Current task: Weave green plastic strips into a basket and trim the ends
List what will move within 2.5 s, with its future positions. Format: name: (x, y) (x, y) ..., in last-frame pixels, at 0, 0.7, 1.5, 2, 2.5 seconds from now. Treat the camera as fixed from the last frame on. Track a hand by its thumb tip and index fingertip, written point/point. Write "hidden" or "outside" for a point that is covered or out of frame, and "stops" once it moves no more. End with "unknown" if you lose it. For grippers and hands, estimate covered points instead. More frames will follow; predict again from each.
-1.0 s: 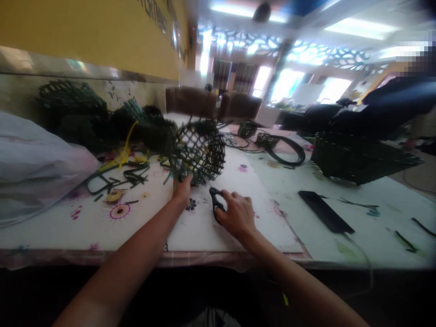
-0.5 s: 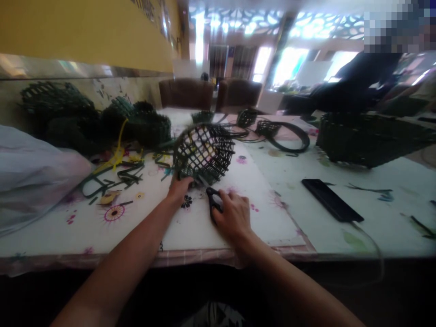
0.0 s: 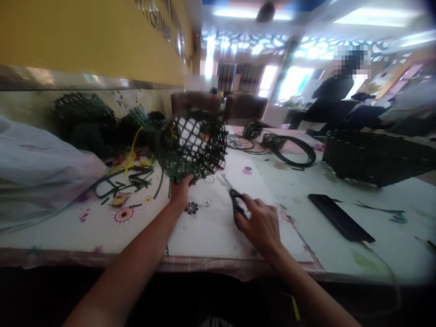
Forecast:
dark green open-weave basket: (193, 146) (186, 138) (185, 143) (189, 146) (185, 147)
black-handled scissors: (235, 198) (250, 196) stops
left hand: (193, 175)/(184, 169) (194, 173)/(189, 173) (198, 178)/(194, 180) stops
right hand: (240, 209)/(242, 195) (193, 183)/(195, 188) (199, 185)/(201, 181) (203, 185)/(203, 191) (201, 184)/(202, 184)

